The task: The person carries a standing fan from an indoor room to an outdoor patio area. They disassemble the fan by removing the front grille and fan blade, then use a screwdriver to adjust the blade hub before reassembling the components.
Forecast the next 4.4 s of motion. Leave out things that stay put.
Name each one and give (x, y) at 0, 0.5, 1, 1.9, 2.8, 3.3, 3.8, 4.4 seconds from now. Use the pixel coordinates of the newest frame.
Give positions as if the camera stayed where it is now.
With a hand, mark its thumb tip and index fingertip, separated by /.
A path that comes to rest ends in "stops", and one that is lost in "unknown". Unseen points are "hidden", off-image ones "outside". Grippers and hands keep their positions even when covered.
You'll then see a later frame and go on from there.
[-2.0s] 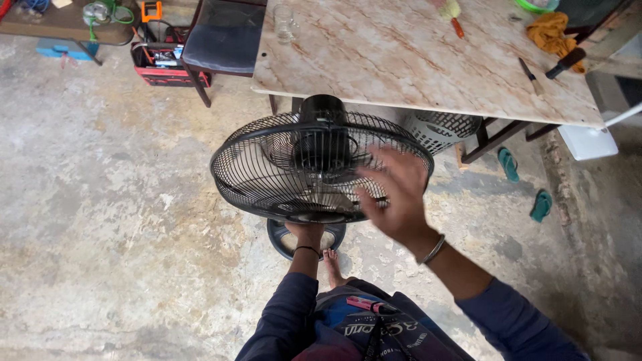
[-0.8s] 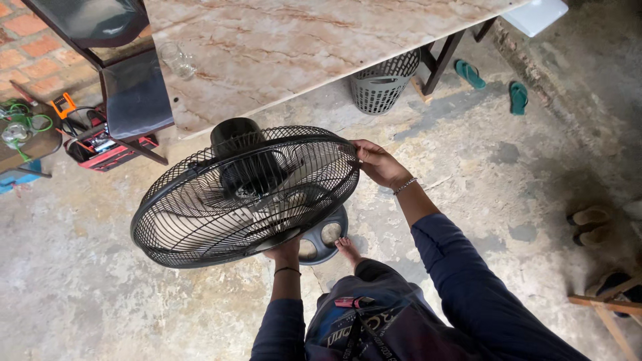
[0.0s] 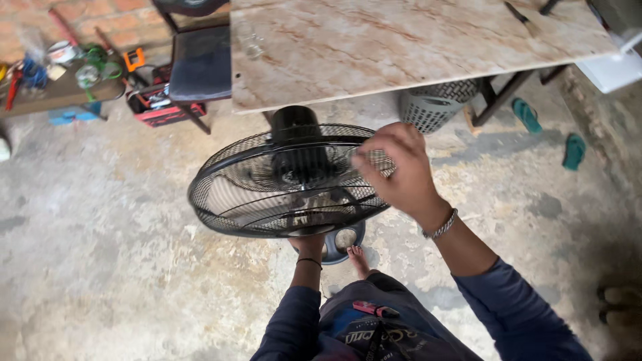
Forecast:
black standing fan: (301, 168) (300, 166) (287, 173) (303, 168) (267, 179) (272, 191) (282, 190) (292, 183)
round wire front grille: (303, 209) (310, 207) (305, 208) (315, 204) (301, 214) (301, 214) (282, 230) (285, 222)
left hand: (283, 223)/(299, 202) (287, 225)/(300, 205) (291, 227)/(301, 211) (288, 226)/(299, 206) (188, 230)/(176, 225) (279, 159)/(269, 144) (277, 156)/(265, 144) (277, 154)/(262, 143)
right hand: (357, 162)/(365, 154) (288, 198)/(297, 153) (279, 161)/(275, 129) (290, 202)/(298, 180) (279, 236)/(293, 187) (297, 227)/(310, 222) (285, 202)/(295, 192) (293, 190)/(297, 194)

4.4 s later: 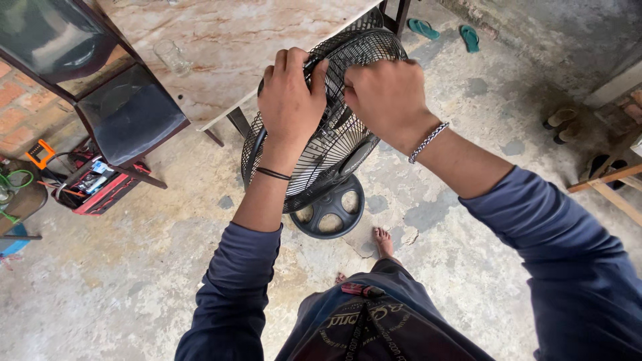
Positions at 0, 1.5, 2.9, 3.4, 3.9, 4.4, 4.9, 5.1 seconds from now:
black standing fan: (326, 112) (316, 109) (310, 121) stops
round wire front grille: (346, 140) (350, 139) (523, 185) (570, 80) (490, 8) outside outside outside
left hand: (324, 63)/(305, 61) (329, 107)/(319, 103) (547, 250)/(538, 224) (497, 138)/(481, 130) (473, 70)/(447, 59) (427, 29)/(397, 35) (376, 20)/(351, 35) (359, 22)/(336, 36)
right hand: (351, 89)/(357, 90) (363, 115)/(374, 113) (587, 231)/(591, 216) outside (579, 54)/(558, 61) outside outside outside

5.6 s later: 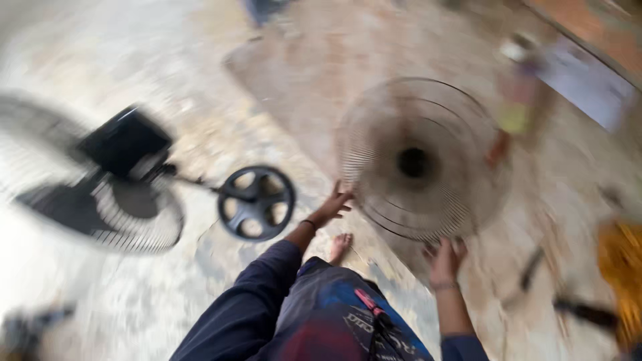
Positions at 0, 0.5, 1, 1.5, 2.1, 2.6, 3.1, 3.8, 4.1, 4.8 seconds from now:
black standing fan: (125, 165) (125, 165) (125, 165) (125, 165) (91, 154) (86, 149) (98, 149) (121, 149) (137, 150) (137, 150)
round wire front grille: (416, 160) (394, 168) stops
three-wing metal fan blade: (95, 201) (95, 201) (95, 201) (95, 201) (95, 201) (95, 201) (95, 201) (95, 201) (95, 201) (105, 169)
left hand: (351, 191)/(337, 181) (255, 289)/(249, 284) (167, 350)/(172, 340) (93, 298)/(100, 285) (15, 181)/(22, 168) outside outside outside outside (48, 144)/(61, 126)
right hand: (441, 238)/(455, 237) (340, 271)/(339, 278) (236, 251)/(235, 247) (118, 219)/(121, 213) (8, 184)/outside outside outside outside outside (90, 238)/(98, 237)

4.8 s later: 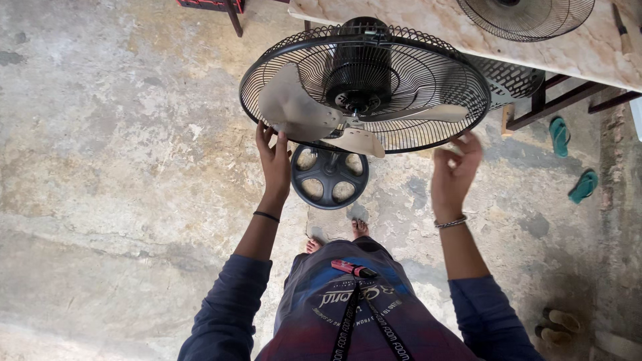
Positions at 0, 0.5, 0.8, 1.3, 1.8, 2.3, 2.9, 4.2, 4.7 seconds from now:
three-wing metal fan blade: (351, 120) (352, 121) (352, 122) (351, 126) (353, 129) (354, 130) (349, 140) (347, 123) (344, 124)
left hand: (280, 134)/(260, 122) (289, 128)/(264, 108) (278, 125)/(265, 114) (276, 134)/(276, 135) (269, 128)/(269, 128) (276, 124)/(272, 123) (291, 146)/(291, 150) (312, 119)/(309, 112) (302, 130)/(304, 125)
right hand: (437, 149)/(464, 129) (440, 147)/(469, 119) (447, 134)/(470, 121) (466, 119)/(476, 111) (456, 131)/(464, 123) (459, 138)/(468, 132) (353, 144)/(365, 134) (355, 131)/(362, 128) (359, 127)/(371, 127)

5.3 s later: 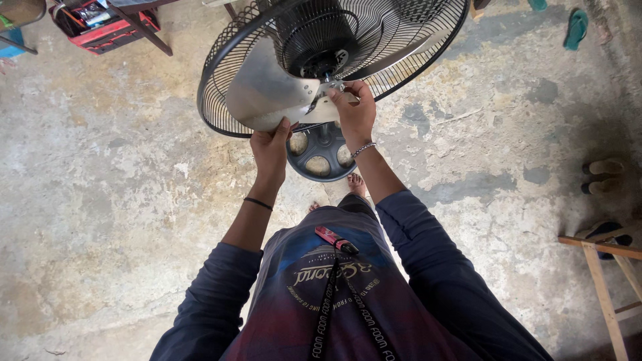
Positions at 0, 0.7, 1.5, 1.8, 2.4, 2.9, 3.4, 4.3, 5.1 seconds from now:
three-wing metal fan blade: (323, 90) (326, 95) (323, 91) (322, 90) (322, 91) (325, 90) (325, 87) (328, 88) (334, 109)
left hand: (286, 119)/(288, 114) (290, 127)/(293, 124) (284, 121)/(285, 117) (285, 121)/(287, 117) (286, 122)/(287, 116) (286, 121)/(287, 114) (285, 117)/(286, 110) (287, 113)/(285, 105) (291, 133)/(290, 128)
right hand: (329, 89)/(340, 85) (336, 92)/(337, 93) (342, 95)/(345, 92) (334, 93)/(340, 89) (330, 91)/(338, 89) (335, 90)/(349, 85) (327, 89)/(337, 90) (337, 95)/(349, 91) (365, 109)/(364, 101)

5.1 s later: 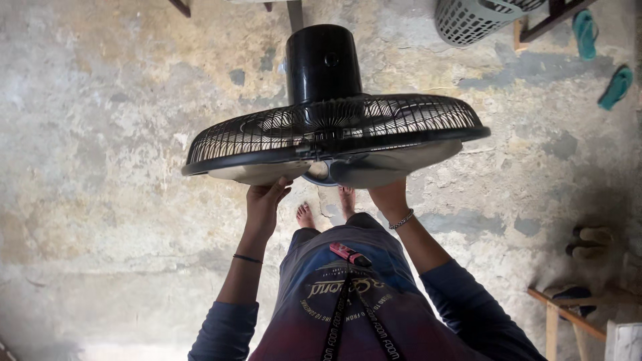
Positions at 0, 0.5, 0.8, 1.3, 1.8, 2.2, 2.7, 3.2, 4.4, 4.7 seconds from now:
three-wing metal fan blade: (331, 165) (340, 174) (342, 171) (333, 184) (336, 174) (341, 171) (334, 168) (329, 159) (338, 172) (338, 161)
left hand: (282, 181)/(283, 174) (278, 185)/(280, 180) (280, 185)/(278, 181) (295, 190)/(291, 182) (288, 185)/(287, 180) (270, 190)/(277, 185) (276, 186)/(273, 180) (281, 179)/(281, 176) (322, 178)/(339, 178) (310, 192)/(316, 203)
right hand: (363, 171)/(363, 163) (371, 184)/(367, 178) (362, 176)/(356, 168) (360, 167)/(356, 154) (367, 172)/(360, 157) (363, 171)/(355, 159) (356, 169)/(348, 160) (368, 167)/(364, 157) (441, 160)/(440, 161) (448, 174)/(453, 178)

